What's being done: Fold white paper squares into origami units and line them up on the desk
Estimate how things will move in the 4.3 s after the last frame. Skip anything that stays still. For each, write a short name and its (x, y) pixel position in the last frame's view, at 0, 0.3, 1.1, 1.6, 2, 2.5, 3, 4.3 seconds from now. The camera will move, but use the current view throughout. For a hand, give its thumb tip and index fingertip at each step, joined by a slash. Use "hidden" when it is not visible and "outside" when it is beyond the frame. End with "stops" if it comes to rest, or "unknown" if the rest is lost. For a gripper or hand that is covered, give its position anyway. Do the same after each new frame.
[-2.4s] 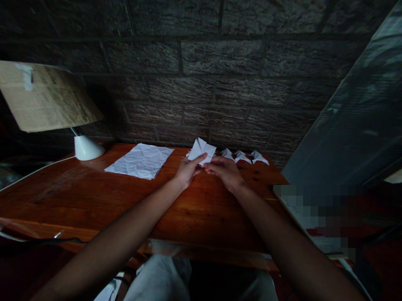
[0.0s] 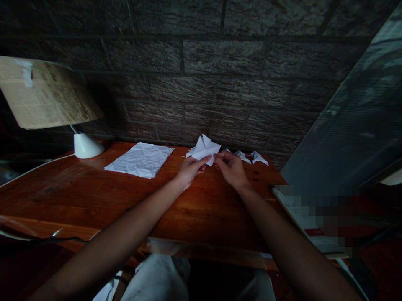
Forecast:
right hand: (212, 154)/(213, 160) (209, 159)/(208, 162) (209, 158)/(210, 161) (210, 159)/(210, 159) (208, 162)/(209, 160) (205, 165)/(205, 165) stops

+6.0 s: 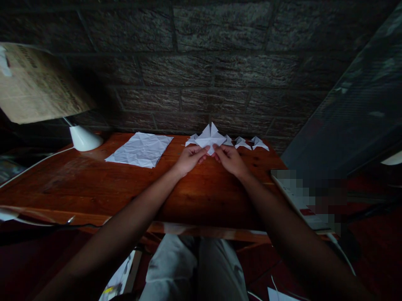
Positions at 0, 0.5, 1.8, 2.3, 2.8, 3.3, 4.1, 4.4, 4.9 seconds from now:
left hand: (210, 147)/(207, 157) (211, 148)/(208, 155) (216, 152)/(214, 159) (214, 149)/(212, 156) (214, 146)/(211, 159) (211, 144)/(212, 157) (204, 142)/(202, 141) (203, 143)/(200, 139) (206, 145)/(206, 141)
right hand: (213, 145)/(213, 157) (211, 145)/(214, 158) (213, 143)/(215, 155) (213, 142)/(217, 158) (212, 143)/(217, 159) (212, 142)/(215, 158) (214, 142)/(214, 148) (218, 140)/(218, 142) (213, 144)/(212, 144)

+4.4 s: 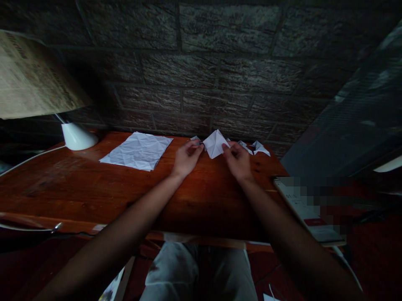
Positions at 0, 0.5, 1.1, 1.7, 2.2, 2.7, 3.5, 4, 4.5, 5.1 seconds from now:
white folded origami paper: (215, 144) (211, 147) (209, 150) (212, 154) (211, 156) (211, 154) (208, 150) (210, 152) (209, 150) (213, 146)
left hand: (205, 145)/(202, 141) (209, 148)/(208, 144) (209, 148)/(208, 145) (213, 152)/(212, 149) (211, 150)/(209, 147) (209, 147)/(208, 146) (207, 152)/(204, 145) (209, 155)/(207, 156) (207, 151)/(206, 156) (208, 157)/(213, 137)
right hand: (222, 143)/(221, 145) (216, 148)/(215, 147) (215, 148)/(214, 151) (213, 151)/(211, 150) (212, 151)/(213, 148) (213, 151)/(214, 146) (213, 151)/(215, 147) (216, 152)/(215, 146) (209, 159)/(210, 143) (210, 159)/(212, 139)

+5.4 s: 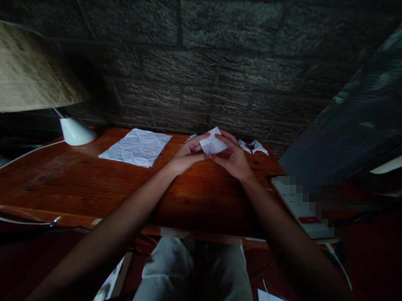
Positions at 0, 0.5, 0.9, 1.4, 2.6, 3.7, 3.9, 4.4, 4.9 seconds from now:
white folded origami paper: (213, 143) (208, 143) (207, 143) (209, 144) (213, 152) (208, 146) (210, 149) (206, 152) (205, 152)
left hand: (209, 157)/(212, 135) (204, 140)/(204, 132) (202, 140)/(201, 134) (206, 145)/(204, 144) (212, 153)/(211, 143) (204, 145)/(198, 142) (204, 149)/(198, 143) (210, 148)/(210, 144) (209, 150)/(205, 137)
right hand: (208, 156)/(212, 136) (210, 149)/(210, 146) (215, 144)/(216, 142) (215, 146)/(215, 143) (219, 149)/(218, 149) (211, 149)/(213, 143) (213, 148)/(214, 145) (212, 148)/(217, 139) (213, 149)/(214, 146)

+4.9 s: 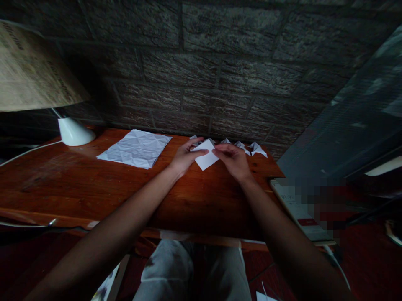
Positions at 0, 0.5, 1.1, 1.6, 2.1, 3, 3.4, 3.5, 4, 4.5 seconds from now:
white folded origami paper: (205, 154) (205, 150) (205, 150) (206, 150) (206, 154) (204, 157) (208, 160) (208, 160) (207, 161) (206, 163)
left hand: (209, 151)/(205, 139) (205, 144)/(201, 143) (205, 145)/(204, 142) (206, 146)/(207, 144) (207, 144)/(207, 145) (206, 142)/(206, 147) (211, 148)/(212, 150) (211, 148)/(212, 150) (208, 146)/(209, 150) (208, 147)/(209, 151)
right hand: (213, 150)/(214, 148) (212, 150)/(218, 146) (212, 149)/(218, 145) (212, 150)/(214, 148) (211, 148)/(210, 144) (212, 149)/(205, 150) (211, 149)/(209, 146) (211, 150)/(209, 147) (209, 152)/(207, 147) (207, 154)/(205, 149)

